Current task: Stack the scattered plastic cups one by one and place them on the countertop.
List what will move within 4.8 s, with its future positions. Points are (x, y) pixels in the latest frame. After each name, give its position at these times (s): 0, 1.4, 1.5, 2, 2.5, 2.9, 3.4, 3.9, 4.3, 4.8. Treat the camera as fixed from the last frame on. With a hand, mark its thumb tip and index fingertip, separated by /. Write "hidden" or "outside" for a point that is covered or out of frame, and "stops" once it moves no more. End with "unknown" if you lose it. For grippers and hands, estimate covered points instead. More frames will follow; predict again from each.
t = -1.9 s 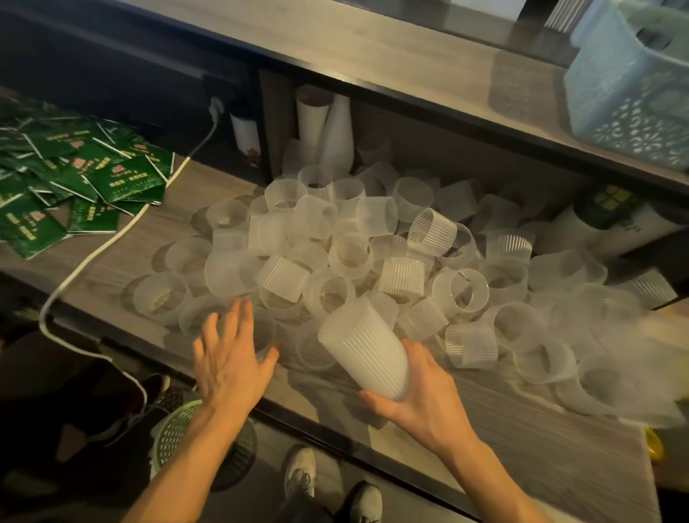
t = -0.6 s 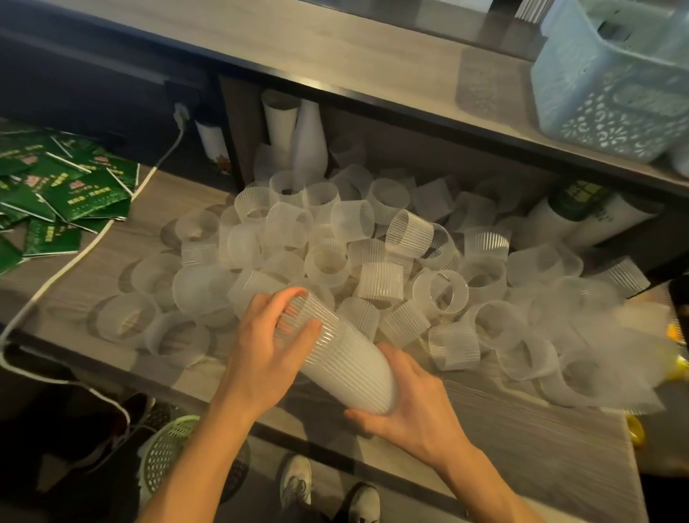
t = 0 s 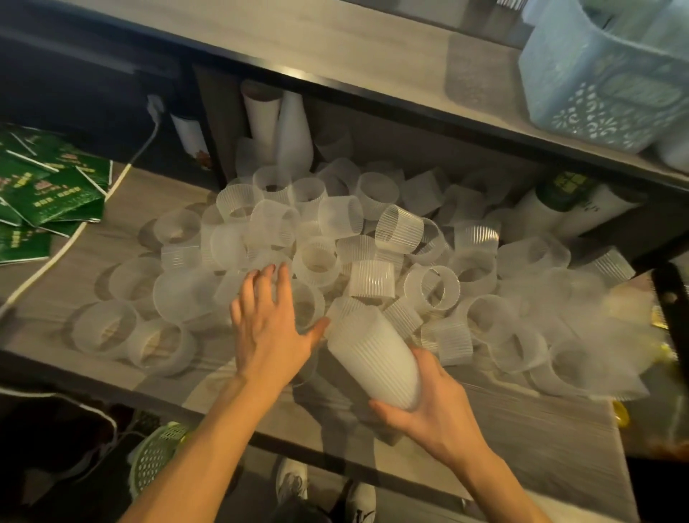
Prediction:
tall stack of translucent plastic cups: (377, 359) (355, 346) (350, 343) (339, 349) (370, 339) (404, 351) (407, 361) (389, 349) (395, 359) (411, 361)
translucent ribbed plastic cup: (234, 289) (234, 289) (234, 289) (234, 289) (287, 285) (361, 312) hidden hidden hidden hidden
translucent ribbed plastic cup: (301, 364) (301, 364) (301, 364) (301, 364) (301, 364) (301, 364) (301, 364) (301, 364) (303, 353) (374, 325)
left hand: (327, 319)/(280, 268) (311, 302)/(277, 264) (274, 293)/(222, 263) (273, 307)/(224, 285) (311, 307)/(267, 257) (358, 309)/(347, 276) (403, 322)/(393, 280) (330, 371)/(279, 314) (318, 346)/(284, 316) (382, 312)/(363, 272)
right hand: (372, 406)/(398, 351) (348, 395)/(376, 345) (348, 390)/(375, 339) (332, 398)/(362, 347) (369, 386)/(392, 332) (407, 398)/(420, 337) (393, 405)/(411, 348) (390, 393)/(412, 338) (395, 404)/(419, 344) (415, 412)/(428, 349)

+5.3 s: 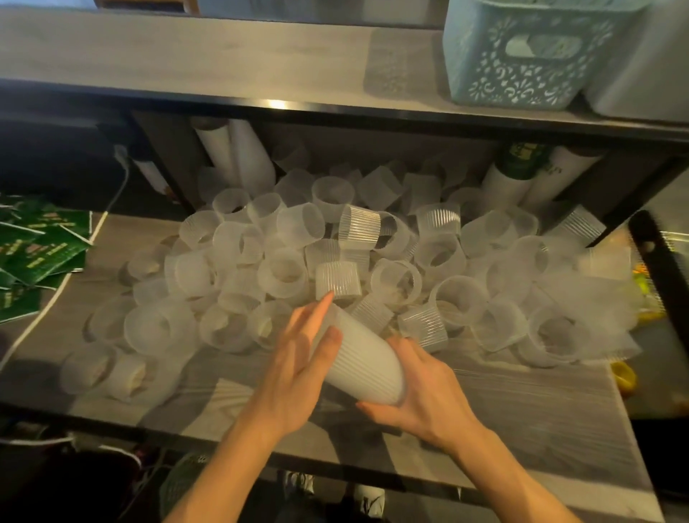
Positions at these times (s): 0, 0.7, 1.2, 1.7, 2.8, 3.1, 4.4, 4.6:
tall stack of translucent plastic cups: (363, 359) (393, 333) (413, 325) (394, 332) (403, 342) (403, 345) (391, 355) (390, 357)
translucent ribbed plastic cup: (338, 279) (338, 279) (325, 267) (327, 282) hidden hidden hidden hidden
left hand: (329, 330)/(331, 287) (344, 280)/(313, 267) (340, 284)/(306, 256) (334, 289)/(343, 250) (350, 339)/(304, 317) (338, 342)/(307, 303) (375, 465)/(342, 368) (367, 480)/(356, 389)
right hand: (357, 407)/(377, 347) (385, 377)/(415, 334) (401, 369)/(435, 328) (392, 378)/(415, 325) (390, 387)/(421, 341) (391, 391)/(423, 344) (395, 403)/(417, 347) (395, 406)/(416, 347)

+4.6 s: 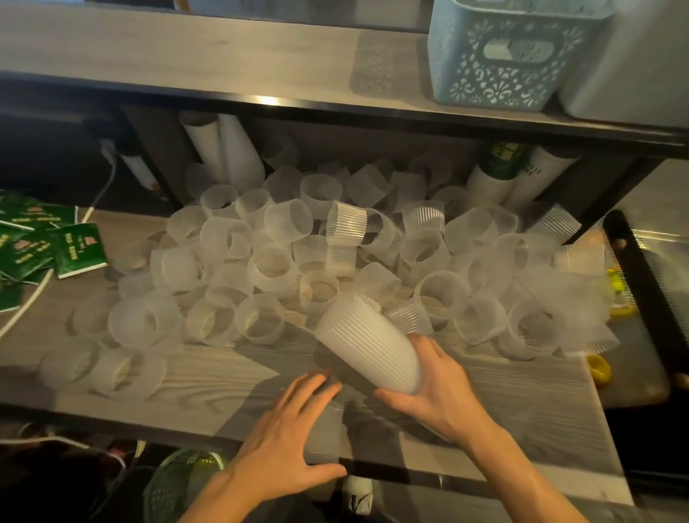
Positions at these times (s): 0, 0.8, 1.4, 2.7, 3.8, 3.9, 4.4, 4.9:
tall stack of translucent plastic cups: (375, 348) (385, 352) (391, 370) (433, 340) (452, 292) (463, 301) (467, 327) (428, 298)
translucent ribbed plastic cup: (409, 319) (409, 319) (409, 319) (409, 319) (409, 319) (409, 319) (391, 319) (373, 213)
left hand: (351, 468)/(341, 379) (289, 319)/(281, 301) (357, 316)/(365, 283) (356, 278)/(317, 243) (374, 291)/(367, 276) (409, 325)/(395, 296) (406, 333)/(388, 289) (384, 221)/(360, 196)
right hand: (378, 394)/(400, 339) (386, 399)/(406, 343) (385, 419)/(401, 349) (424, 381)/(455, 330) (431, 328)/(473, 292) (441, 338)/(485, 299) (451, 366)/(480, 326) (418, 345)/(443, 296)

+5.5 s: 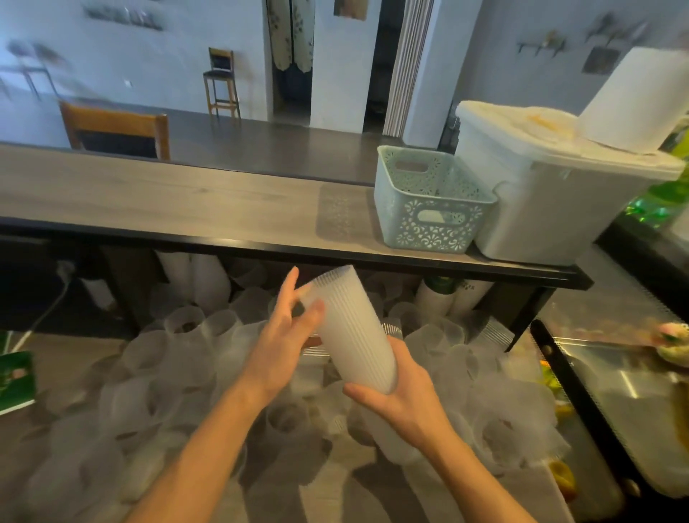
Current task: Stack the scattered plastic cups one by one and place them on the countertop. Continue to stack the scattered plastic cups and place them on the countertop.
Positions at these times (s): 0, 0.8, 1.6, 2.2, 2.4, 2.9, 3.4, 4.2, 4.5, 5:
tall stack of translucent plastic cups: (363, 350) (337, 237) (343, 141) (340, 141) (337, 166) stops
translucent ribbed plastic cup: (314, 342) (314, 342) (314, 342) (314, 342) (312, 337) (298, 339) (307, 380) (319, 401) (325, 401) (355, 416)
translucent ribbed plastic cup: (400, 414) (400, 414) (400, 414) (400, 414) (400, 414) (400, 414) (400, 416) (396, 418) (390, 444) (376, 466)
left hand: (329, 297)/(299, 266) (279, 255)/(283, 272) (327, 360)/(318, 313) (321, 352)/(315, 310) (321, 349)/(311, 306) (315, 343)/(292, 318) (314, 377)/(290, 343) (318, 382)/(310, 363) (326, 377)/(319, 366) (370, 400)/(370, 372)
right hand: (345, 390)/(370, 342) (319, 268)/(356, 227) (314, 157)/(352, 145) (309, 169)/(355, 147) (317, 206)/(368, 181) (389, 394)/(409, 366) (383, 453)/(423, 414) (384, 431)/(406, 383) (377, 449)/(394, 407) (350, 471)/(361, 415)

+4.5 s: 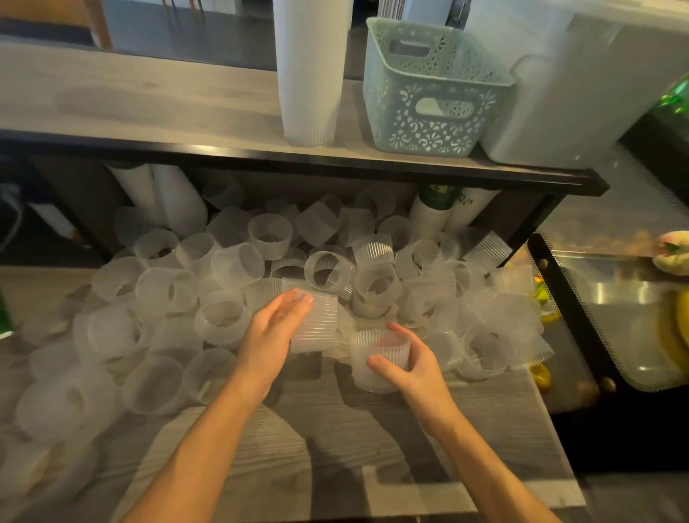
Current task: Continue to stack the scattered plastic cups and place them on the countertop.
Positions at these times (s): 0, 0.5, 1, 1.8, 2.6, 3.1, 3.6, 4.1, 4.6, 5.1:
translucent ribbed plastic cup: (312, 321) (345, 335) hidden hidden hidden hidden hidden hidden hidden hidden
translucent ribbed plastic cup: (380, 358) (367, 379) (370, 395) (387, 389) (384, 373) (421, 388) (490, 412) (468, 407) (440, 409) (460, 411)
translucent ribbed plastic cup: (326, 321) (326, 321) (326, 321) hidden (368, 347) hidden hidden hidden hidden hidden
translucent ribbed plastic cup: (441, 350) (441, 350) (441, 350) (441, 350) (441, 350) (441, 350) (442, 347) (406, 360) (428, 384) hidden
left hand: (312, 298)/(305, 287) (359, 319)/(359, 291) (353, 357)/(342, 326) (303, 344)/(360, 315) (376, 340)/(376, 319) (439, 384)/(431, 351) (472, 364)/(431, 335) (417, 347)/(389, 342) (445, 389)/(415, 346) (490, 406)/(453, 356)
right hand: (367, 364)/(385, 324) (340, 386)/(351, 333) (346, 414)/(364, 370) (367, 392)/(388, 367) (360, 402)/(378, 334) (389, 408)/(406, 354) (468, 425)/(500, 385) (448, 428)/(466, 378) (419, 441)/(429, 378) (431, 436)/(445, 375)

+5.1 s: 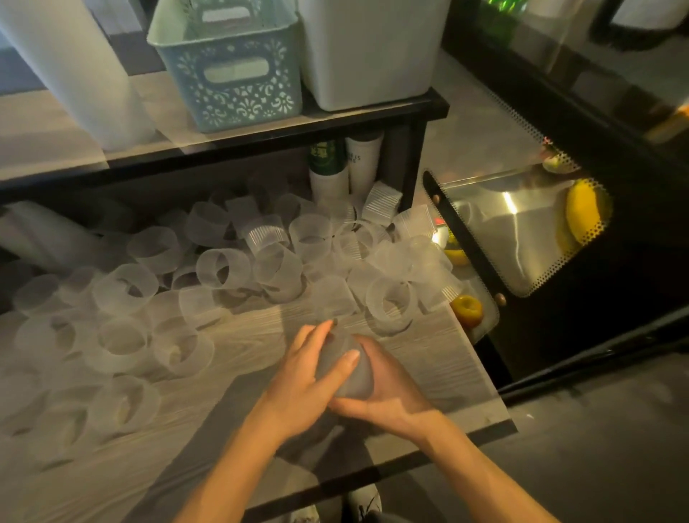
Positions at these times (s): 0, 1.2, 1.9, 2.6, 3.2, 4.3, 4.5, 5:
translucent ribbed plastic cup: (349, 369) (407, 356) (372, 365) (429, 341) (412, 330) (410, 340) (431, 343) (439, 345)
translucent ribbed plastic cup: (391, 303) (338, 290) (345, 332) hidden hidden hidden hidden hidden
translucent ribbed plastic cup: (390, 261) (390, 261) (390, 261) (390, 261) (368, 273) hidden hidden hidden
left hand: (355, 357)/(340, 317) (341, 279)/(326, 260) (362, 330)/(357, 299) (430, 292)/(418, 229) (372, 255)/(370, 252) (389, 306)/(381, 284) (410, 309)/(399, 288) (411, 318)/(394, 280)
right hand: (321, 401)/(336, 338) (381, 379)/(414, 326) (343, 395)/(364, 323) (403, 364)/(443, 314) (387, 359)/(420, 302) (389, 372)/(419, 313) (408, 370)/(447, 318) (417, 372)/(456, 324)

